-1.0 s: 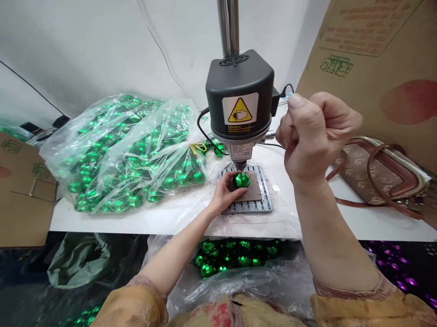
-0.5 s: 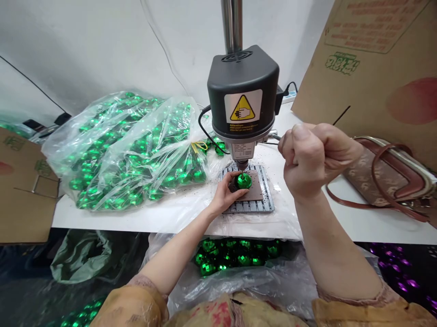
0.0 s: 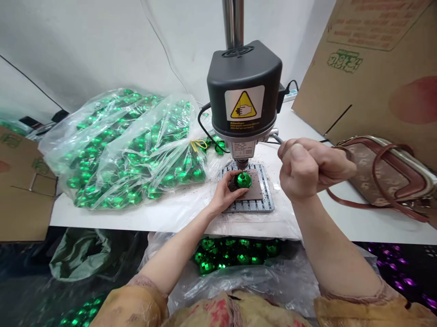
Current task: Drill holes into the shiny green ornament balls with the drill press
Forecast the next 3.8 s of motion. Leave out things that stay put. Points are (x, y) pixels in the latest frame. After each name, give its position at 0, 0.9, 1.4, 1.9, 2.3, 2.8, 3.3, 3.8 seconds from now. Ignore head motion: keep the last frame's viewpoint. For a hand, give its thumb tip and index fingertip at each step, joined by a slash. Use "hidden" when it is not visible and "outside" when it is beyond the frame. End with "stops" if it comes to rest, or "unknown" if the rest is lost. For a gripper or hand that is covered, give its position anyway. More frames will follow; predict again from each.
shiny green ornament ball: (243, 181) (236, 188) hidden hidden hidden hidden hidden hidden
shiny green ornament ball: (221, 147) (221, 147) (221, 147) (215, 148) (220, 176) (236, 179) (242, 182) (242, 180)
left hand: (249, 189)/(241, 173) (244, 197)/(236, 183) (216, 192)/(222, 187) (221, 151)/(219, 144) (224, 175)/(221, 165) (240, 182)/(235, 169) (247, 186)/(242, 171) (248, 187)/(243, 171)
right hand: (291, 149)/(305, 173) (298, 84)/(310, 132) (300, 97)/(308, 137) (298, 100)/(309, 139) (297, 97)/(306, 139) (303, 96)/(302, 141) (302, 95)/(309, 141) (299, 129)/(312, 162)

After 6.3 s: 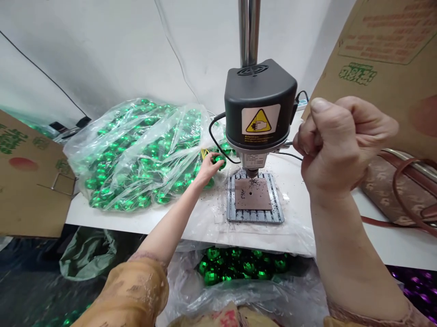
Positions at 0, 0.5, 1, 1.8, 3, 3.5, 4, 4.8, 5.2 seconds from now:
shiny green ornament ball: (219, 162) (242, 181) (247, 184) (252, 189) (252, 189) (252, 190) hidden hidden hidden
shiny green ornament ball: hidden hidden hidden hidden hidden hidden hidden (222, 154) (235, 177)
left hand: (225, 160)/(220, 155) (243, 180)/(235, 175) (251, 189)/(244, 177) (258, 198)/(251, 180) stops
right hand: (310, 105)/(324, 145) (311, 104)/(329, 144) (327, 98)/(329, 145) (324, 100)/(326, 147) (303, 163)/(319, 189) (310, 139)/(320, 174) (317, 108)/(328, 149) (316, 113)/(325, 154) (316, 110)/(325, 154)

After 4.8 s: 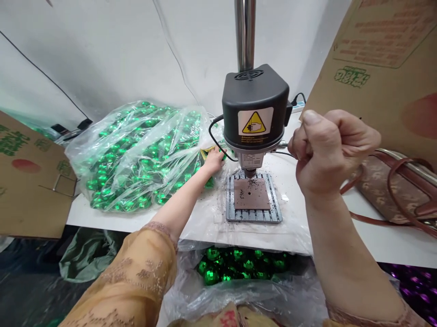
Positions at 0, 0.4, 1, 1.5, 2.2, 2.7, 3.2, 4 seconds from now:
shiny green ornament ball: (221, 155) (234, 178) (247, 186) (250, 189) (251, 189) (250, 189) (246, 209) hidden
left hand: (226, 159)/(228, 153) (230, 175)/(230, 169) (250, 190)/(246, 177) (255, 197)/(249, 181) (255, 198)/(249, 182) (255, 197)/(248, 181) (254, 222)/(246, 204) (225, 164)/(222, 164)
right hand: (306, 116)/(316, 154) (306, 113)/(316, 153) (310, 115)/(317, 153) (307, 124)/(319, 161) (301, 161)/(315, 184) (293, 171)/(310, 191) (302, 101)/(317, 142) (306, 109)/(316, 146)

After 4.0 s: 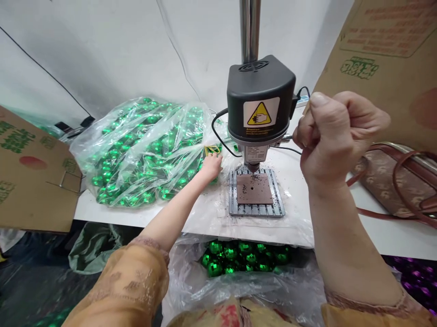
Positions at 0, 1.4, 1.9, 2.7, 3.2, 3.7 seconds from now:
left hand: (227, 159)/(224, 159) (252, 190)/(252, 173) (257, 190)/(254, 176) stops
right hand: (313, 97)/(322, 136) (317, 97)/(322, 139) (320, 96)/(326, 139) (314, 134)/(326, 165) (306, 153)/(318, 176) unknown

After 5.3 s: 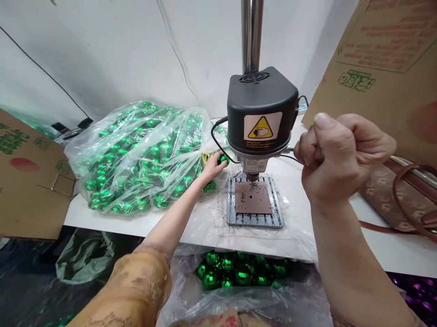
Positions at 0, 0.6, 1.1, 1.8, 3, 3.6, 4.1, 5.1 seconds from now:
shiny green ornament ball: (223, 160) (238, 187) (248, 190) (253, 193) (252, 193) hidden hidden hidden
shiny green ornament ball: hidden (219, 169) (219, 169) (219, 169) (219, 169) (219, 169) (221, 164) (252, 192)
left hand: (227, 162)/(226, 156) (243, 189)/(236, 178) (255, 198)/(250, 183) (260, 202)/(252, 183) (258, 200)/(249, 184) (234, 267)/(236, 252) (227, 167)/(223, 159) (254, 198)/(248, 180)
right hand: (317, 119)/(323, 159) (318, 119)/(325, 159) (326, 114)/(327, 158) (320, 142)/(333, 176) (316, 133)/(326, 172) (319, 113)/(328, 152) (317, 116)/(324, 157) (323, 112)/(328, 155)

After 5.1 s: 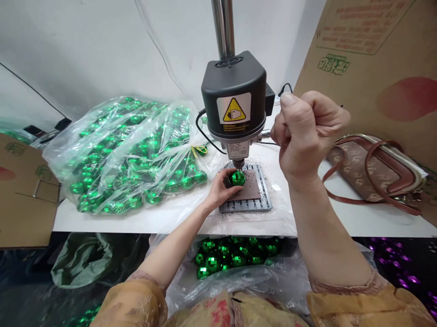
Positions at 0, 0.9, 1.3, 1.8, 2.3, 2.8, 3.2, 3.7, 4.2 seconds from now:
shiny green ornament ball: (237, 179) (238, 178) (240, 181) (240, 180) (240, 179) (239, 180) (231, 256) hidden hidden
left hand: (243, 186)/(236, 170) (242, 186)/(242, 171) (248, 189)/(241, 173) (247, 189)/(240, 173) (247, 189)/(240, 174) (247, 187)/(238, 173) (240, 269)/(241, 246) (207, 174)/(215, 174) unknown
right hand: (284, 92)/(296, 134) (289, 94)/(291, 130) (286, 94)/(297, 135) (285, 133)/(301, 160) (278, 151)/(296, 172) (281, 113)/(295, 148) (283, 88)/(298, 120) (282, 91)/(294, 126) (282, 95)/(289, 130)

